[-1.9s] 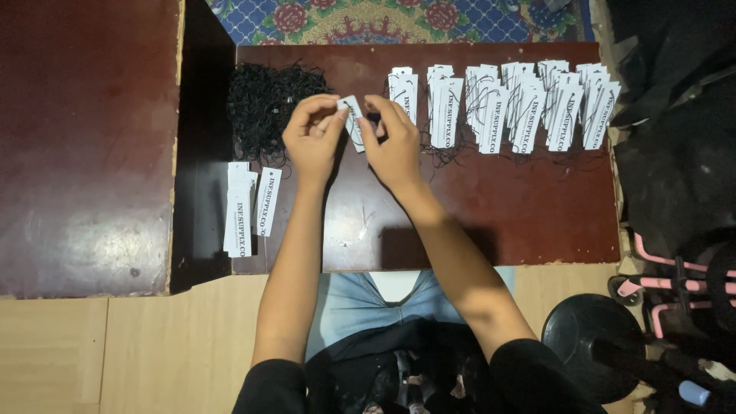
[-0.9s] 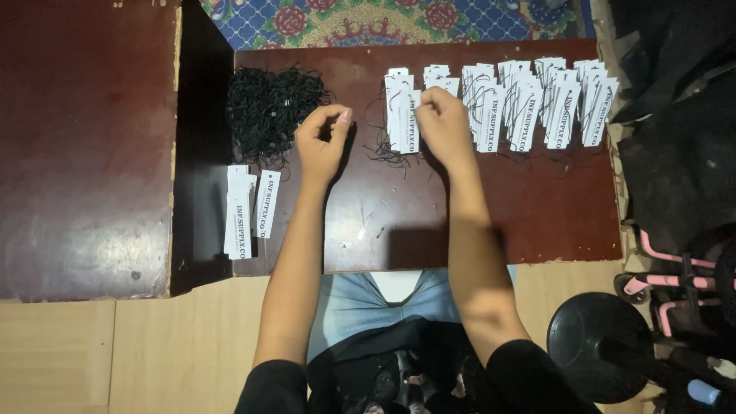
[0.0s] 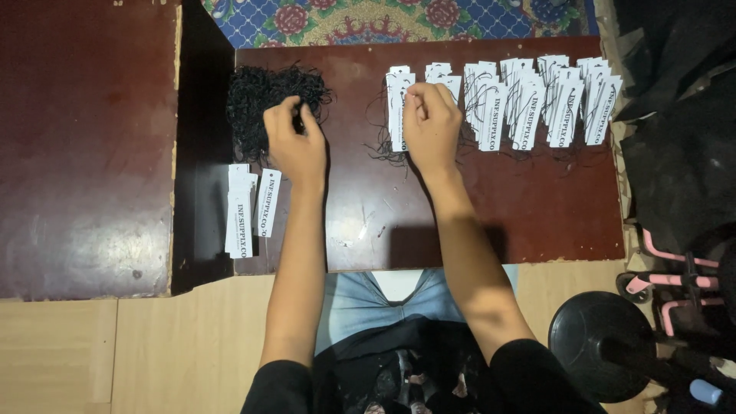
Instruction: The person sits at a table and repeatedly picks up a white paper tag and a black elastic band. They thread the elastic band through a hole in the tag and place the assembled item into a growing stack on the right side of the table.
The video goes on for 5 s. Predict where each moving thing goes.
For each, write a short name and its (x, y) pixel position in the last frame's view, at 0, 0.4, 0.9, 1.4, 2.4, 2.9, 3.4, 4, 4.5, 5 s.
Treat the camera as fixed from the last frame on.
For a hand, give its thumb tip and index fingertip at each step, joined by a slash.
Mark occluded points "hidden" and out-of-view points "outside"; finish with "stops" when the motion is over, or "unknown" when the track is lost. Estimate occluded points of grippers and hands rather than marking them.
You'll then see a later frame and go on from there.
black elastic band: hidden hidden (329, 102) (352, 123) (384, 120) (376, 121) (376, 125) (346, 130) (312, 129) (337, 118)
left hand: (304, 109)/(299, 101) (313, 115)/(311, 115) (325, 106)/(324, 98) (351, 120)/(352, 106) (297, 107)/(288, 92) (368, 131)/(366, 139) (367, 131)/(373, 125) (340, 116)/(344, 116) (280, 106)/(293, 101) (332, 106)/(336, 98)
right hand: (414, 96)/(410, 92) (382, 111)/(380, 110) (376, 114)/(372, 109) (356, 130)/(348, 128) (399, 104)/(391, 111) (392, 107)/(387, 111) (386, 110)/(380, 116) (349, 145)/(346, 149) (336, 152)/(324, 138) (338, 143)/(340, 142)

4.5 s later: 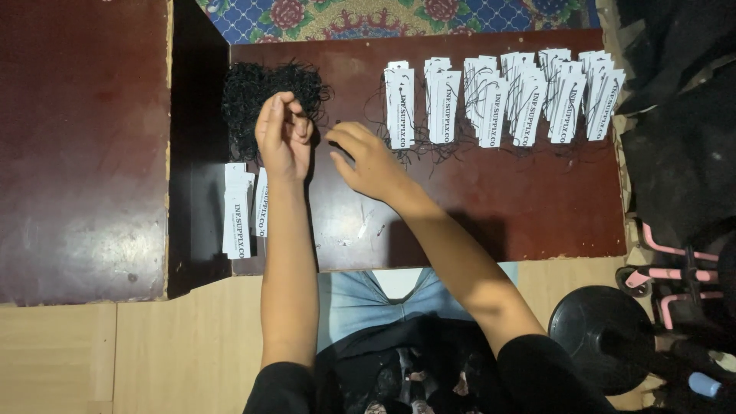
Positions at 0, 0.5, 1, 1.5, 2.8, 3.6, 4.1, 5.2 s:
white paper tag: (261, 202) (261, 202) (262, 208) (264, 207) (388, 147) (396, 115) (392, 119) (385, 121)
black elastic band: (311, 125) (335, 114) (364, 123) (366, 122) (358, 86) (371, 107) (361, 106) (364, 109)
left hand: (277, 102)/(290, 96) (330, 101)/(335, 93) (360, 120)/(354, 118) (360, 119)/(357, 118) (347, 93)/(354, 78) (375, 109)/(372, 100) (353, 88)/(357, 98) (366, 101)/(370, 110)
right hand: (334, 148)/(323, 135) (337, 139)/(339, 138) (267, 195)/(271, 179) (278, 180)/(273, 169) (375, 130)/(366, 128) (387, 100)/(393, 82) (383, 106)/(388, 88) (380, 111)/(382, 96)

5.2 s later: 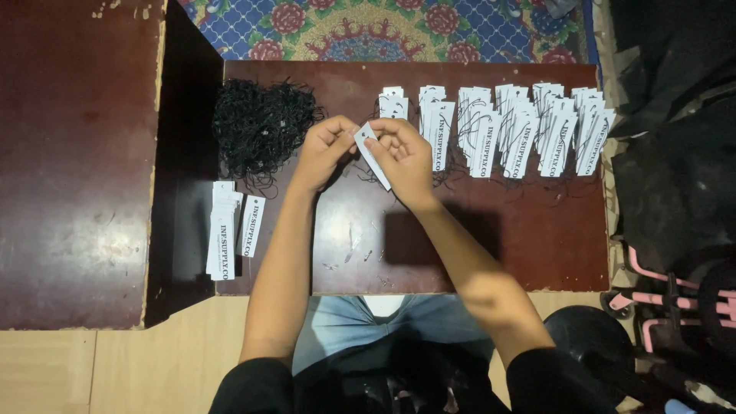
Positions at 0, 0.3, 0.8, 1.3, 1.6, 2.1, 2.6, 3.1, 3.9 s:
white paper tag: (374, 156) (374, 151) (370, 155) (369, 149) (360, 139) (341, 123) (357, 134) (372, 156) (451, 136)
black elastic band: (355, 137) (363, 137) (363, 138) (366, 133) (356, 134) (337, 137) (347, 147) (374, 145) (454, 127)
left hand: (358, 129)/(361, 137) (358, 128)/(363, 136) (361, 129)/(365, 136) (363, 127)/(365, 128) (340, 111)/(344, 114) (316, 102)/(319, 98) (346, 116)/(345, 109) (373, 143)/(369, 134) (325, 115)/(341, 123)
right hand: (370, 140)/(373, 126) (369, 139)/(373, 124) (367, 139)/(366, 135) (373, 138)/(371, 139) (373, 148)/(370, 156) (351, 181)/(349, 186) (343, 193)/(342, 193) (380, 141)/(382, 124) (480, 113)/(477, 103)

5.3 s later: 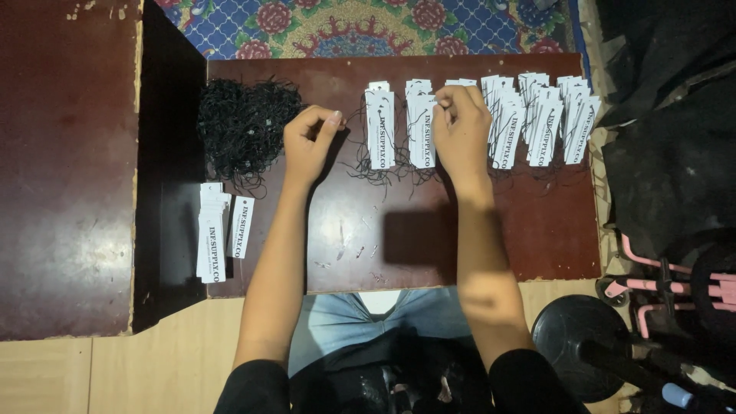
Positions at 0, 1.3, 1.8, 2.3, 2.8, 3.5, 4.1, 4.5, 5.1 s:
black elastic band: hidden hidden (316, 115) (344, 144) (333, 144) (346, 175) (348, 121) (322, 121) (338, 115)
left hand: (339, 110)/(344, 123) (302, 108)/(300, 112) (312, 105)/(314, 101) (344, 134)/(342, 124) (315, 108)/(313, 95) (336, 127)/(345, 116) (276, 125)/(291, 139) (316, 104)/(320, 106) (332, 113)/(333, 110)
right hand: (443, 108)/(439, 99) (429, 102)/(425, 100) (407, 110)/(403, 107) (337, 155)/(342, 149) (353, 162)/(357, 175) (358, 158)/(353, 167) (406, 124)/(396, 129) (328, 160)/(323, 152) (240, 219)/(245, 195)

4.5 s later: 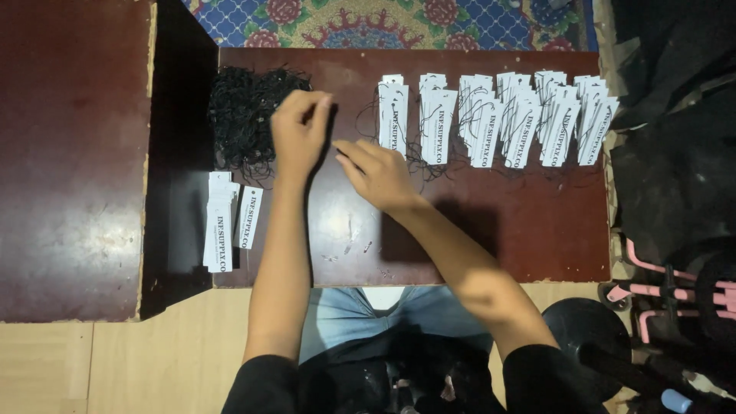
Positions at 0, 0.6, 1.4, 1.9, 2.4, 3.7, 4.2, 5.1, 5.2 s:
white paper tag: (248, 217) (246, 220) (279, 176) (365, 150) (366, 153) (371, 150) (377, 146) (366, 142) (367, 142)
black elastic band: (333, 115) (350, 109) (355, 115) (350, 117) (345, 114) (346, 123) (355, 124) stops
left hand: (329, 97)/(332, 99) (344, 107)/(345, 104) (351, 113)/(344, 113) (346, 107)/(345, 120) (340, 105)/(330, 128) (337, 107)/(342, 127) (347, 114)/(350, 93) (350, 119)/(356, 120) (348, 119)/(355, 119)
right hand: (339, 155)/(334, 147) (248, 212)/(253, 187) (280, 165)/(271, 145) (366, 135)/(361, 129) (366, 139)/(358, 134) (375, 128)/(363, 133) (382, 127)/(371, 131) (368, 129)/(363, 106) (369, 129)/(363, 106)

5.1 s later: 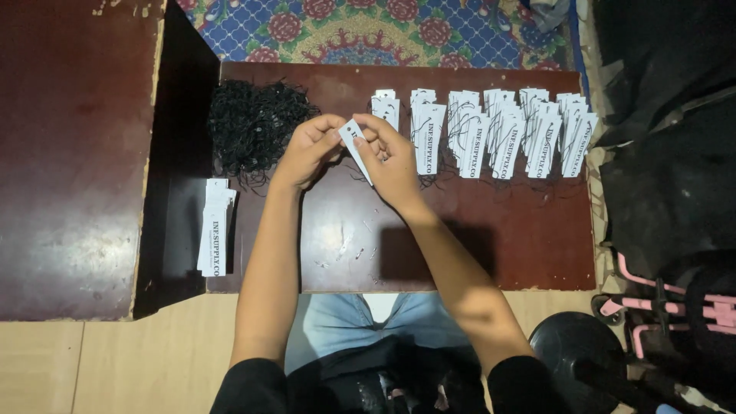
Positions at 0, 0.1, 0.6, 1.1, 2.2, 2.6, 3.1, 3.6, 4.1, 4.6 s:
white paper tag: (359, 149) (359, 150) (359, 148) (359, 147) (337, 132) (329, 127) (340, 129) (358, 147) (425, 143) (430, 141)
black elastic band: (346, 131) (348, 132) (349, 132) (356, 135) (341, 135) (326, 136) (338, 128) (358, 138) (429, 136) (431, 133)
left hand: (344, 129)/(350, 130) (342, 128)/(349, 129) (346, 130)/(354, 132) (348, 131)/(355, 132) (327, 106)/(330, 109) (315, 104)/(318, 100) (329, 109)/(329, 104) (354, 129)/(354, 125) (338, 111)/(337, 110) (340, 113)/(340, 110)
right hand: (361, 138)/(356, 116) (362, 138)/(356, 116) (360, 139)/(357, 118) (359, 137)/(352, 125) (351, 155)/(351, 164) (333, 175)/(331, 177) (354, 146)/(351, 146) (367, 136)/(364, 129) (440, 120)/(433, 121) (447, 131)/(439, 132)

